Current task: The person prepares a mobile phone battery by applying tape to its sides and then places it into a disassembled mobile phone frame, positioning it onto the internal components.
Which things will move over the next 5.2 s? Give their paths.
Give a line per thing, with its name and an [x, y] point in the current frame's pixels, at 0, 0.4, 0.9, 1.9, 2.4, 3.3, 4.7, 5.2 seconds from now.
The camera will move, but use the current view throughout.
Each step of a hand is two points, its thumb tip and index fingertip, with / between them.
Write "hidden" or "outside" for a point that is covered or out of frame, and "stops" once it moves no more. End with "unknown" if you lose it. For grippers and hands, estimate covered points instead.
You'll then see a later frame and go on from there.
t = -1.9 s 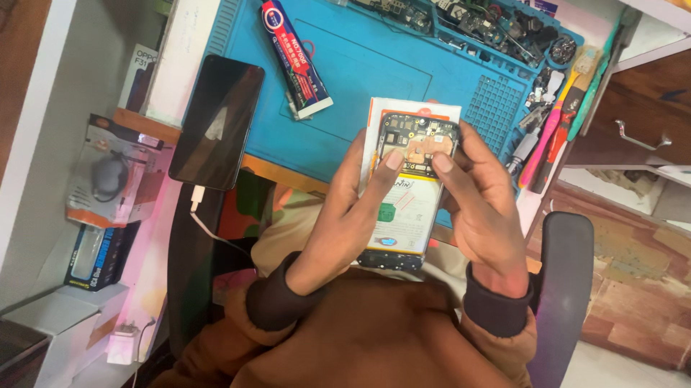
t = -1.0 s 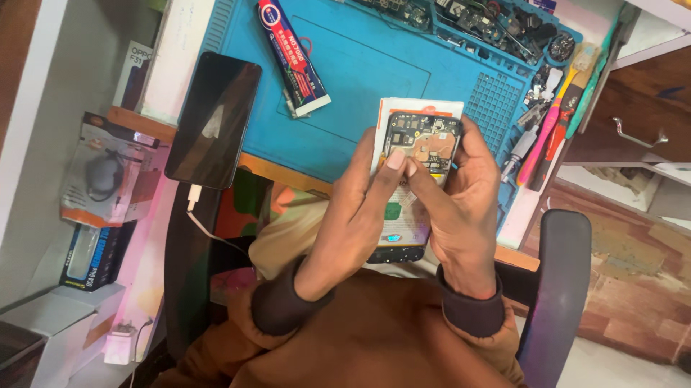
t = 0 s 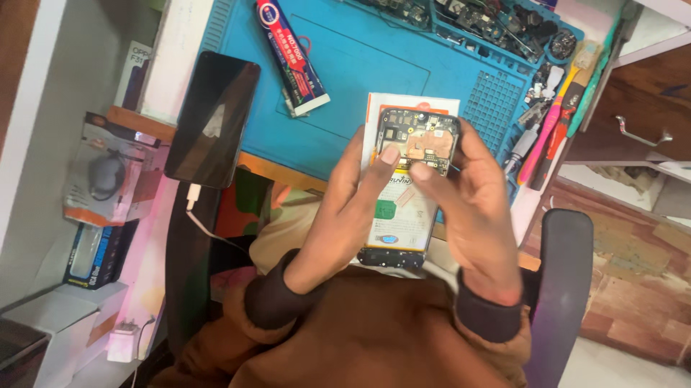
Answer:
opened phone with exposed battery: [406, 189] [413, 198] [411, 181] [418, 242] [425, 177] [416, 212] [421, 220] [412, 213]
white and orange MOVIQ packet: [403, 180] [411, 189] [402, 169] [386, 260] [401, 182] [394, 207] [386, 205] [384, 203]
left hand: [391, 148]/[408, 123] [398, 160]/[414, 130] [376, 157]/[386, 126] [375, 201]/[399, 219] [384, 158]/[407, 140] [383, 195]/[399, 183] [392, 197]/[400, 170] [396, 205]/[398, 179]
right hand: [416, 170]/[426, 117] [458, 183]/[451, 119] [425, 219]/[470, 138] [459, 240]/[446, 239] [464, 229]/[452, 186] [436, 227]/[436, 206] [430, 219]/[428, 207] [430, 215]/[431, 205]

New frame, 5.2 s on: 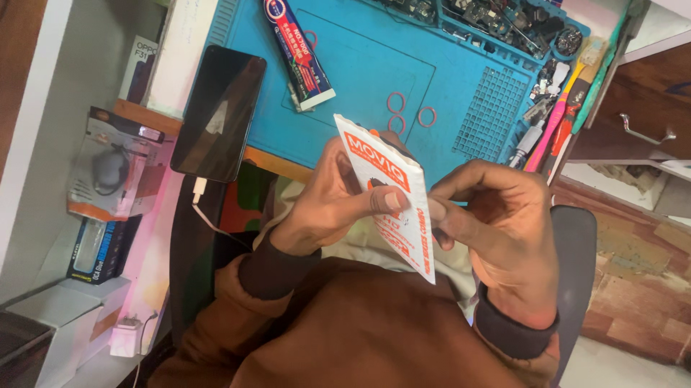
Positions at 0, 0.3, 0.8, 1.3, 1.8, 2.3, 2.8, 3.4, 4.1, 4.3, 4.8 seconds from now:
left hand: [402, 201]/[404, 175] [385, 175]/[394, 174] [384, 187]/[398, 161] [389, 190]/[398, 173] [390, 192]/[401, 164] [388, 189]/[402, 163] [392, 188]/[400, 159] [386, 196]/[396, 172] [384, 196]/[393, 182] stops
right hand: [436, 211]/[437, 201] [437, 202]/[428, 191] [429, 227]/[430, 212] [429, 231]/[431, 213] [428, 235]/[434, 217] [430, 234]/[435, 215] [424, 226]/[432, 212] [416, 229]/[426, 216] stops

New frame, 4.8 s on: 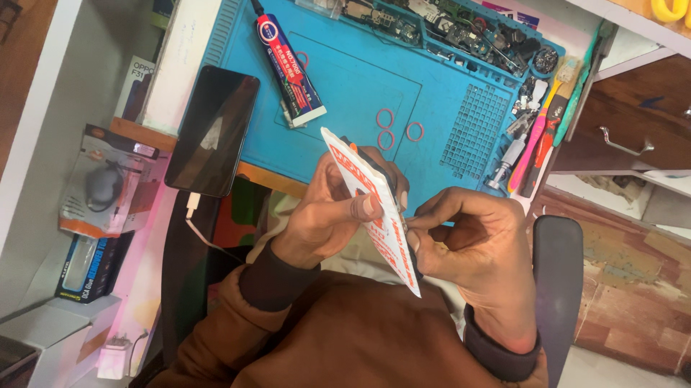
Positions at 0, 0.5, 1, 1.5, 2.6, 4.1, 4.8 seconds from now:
opened phone with exposed battery: [402, 216] [402, 216] [401, 216] [401, 217] [404, 215] [483, 177] [421, 162]
white and orange MOVIQ packet: [376, 211] [377, 211] [375, 211] [375, 211] [376, 211] [370, 115] [376, 119]
left hand: [376, 207]/[384, 191] [377, 208]/[383, 191] [378, 210]/[380, 190] [377, 210]/[380, 192] [371, 187]/[385, 176] [357, 127]/[337, 91] [457, 197]/[427, 122]
right hand: [406, 238]/[416, 228] [408, 238]/[419, 229] [407, 236]/[418, 230] [409, 237]/[420, 230] [420, 230]/[416, 194] [523, 169]/[527, 149] [458, 189]/[449, 153]

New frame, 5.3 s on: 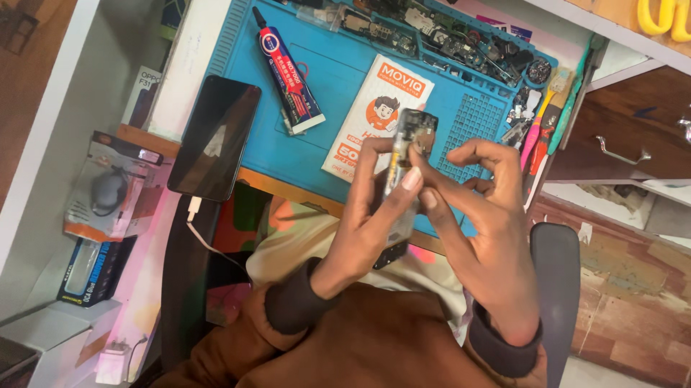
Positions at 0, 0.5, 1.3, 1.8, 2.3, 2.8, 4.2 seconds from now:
opened phone with exposed battery: [402, 189] [389, 182] [440, 132] [375, 128] [376, 126] [375, 126] [389, 143]
left hand: [410, 178]/[411, 152] [386, 161]/[390, 143] [347, 138]/[335, 105] [355, 161]/[345, 121] [369, 160]/[351, 92] [364, 143]/[355, 96] [366, 140]/[361, 99]
right hand: [425, 196]/[418, 156] [418, 165]/[455, 112] [466, 121]/[478, 96] [388, 121]/[410, 79] [393, 121]/[410, 81] [393, 121]/[408, 80] outside

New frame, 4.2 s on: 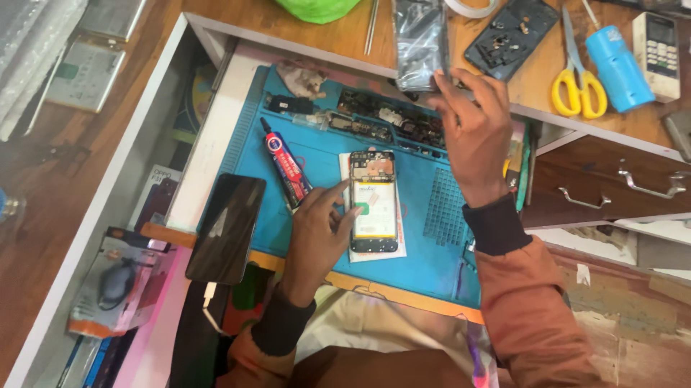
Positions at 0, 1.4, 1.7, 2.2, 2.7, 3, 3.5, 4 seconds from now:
dark phone frame holding small parts: [511, 38] [469, 186] [444, 215] [438, 213] stops
small phone camera module: hidden hidden [430, 215] [430, 215] [424, 217] [420, 219] [371, 178] [359, 176]
left hand: [358, 211]/[350, 180] [383, 284]/[379, 162] [382, 278]/[387, 161] [374, 279]/[393, 169] [375, 211]/[351, 141] [375, 222]/[361, 154] [358, 191]/[354, 155] [347, 189]/[350, 173]
right hand: [436, 104]/[439, 73] [492, 259]/[490, 242] [469, 281]/[460, 263] [442, 221]/[442, 203] [428, 217]/[426, 209] [420, 224]/[425, 213] [376, 178]/[378, 168] [373, 179]/[370, 167]

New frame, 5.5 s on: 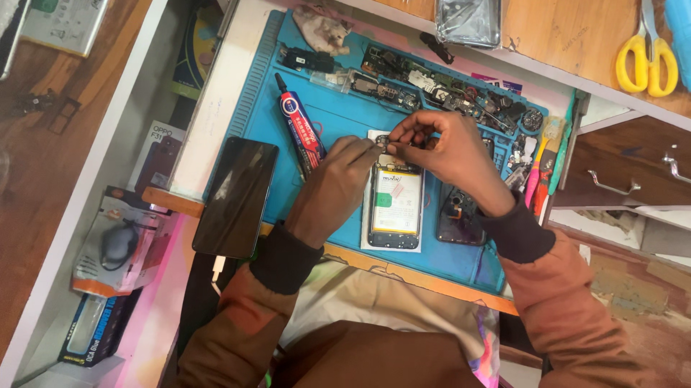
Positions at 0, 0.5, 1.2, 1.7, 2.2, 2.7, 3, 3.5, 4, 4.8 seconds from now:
left hand: [365, 167]/[379, 147] [366, 167]/[378, 149] [379, 169]/[377, 149] [379, 170]/[380, 152] [377, 169]/[378, 151] [380, 169]/[379, 152] [376, 170]/[378, 153] [372, 171]/[378, 153] [369, 171]/[377, 153] [376, 170]/[375, 150]
right hand: [391, 151]/[395, 140] [391, 153]/[394, 142] [389, 152]/[391, 143] [391, 154]/[393, 145] [390, 155]/[393, 142] [390, 153]/[398, 143] [393, 150]/[395, 138] [388, 151]/[396, 137] [397, 143]/[395, 132] [478, 192]/[479, 177]

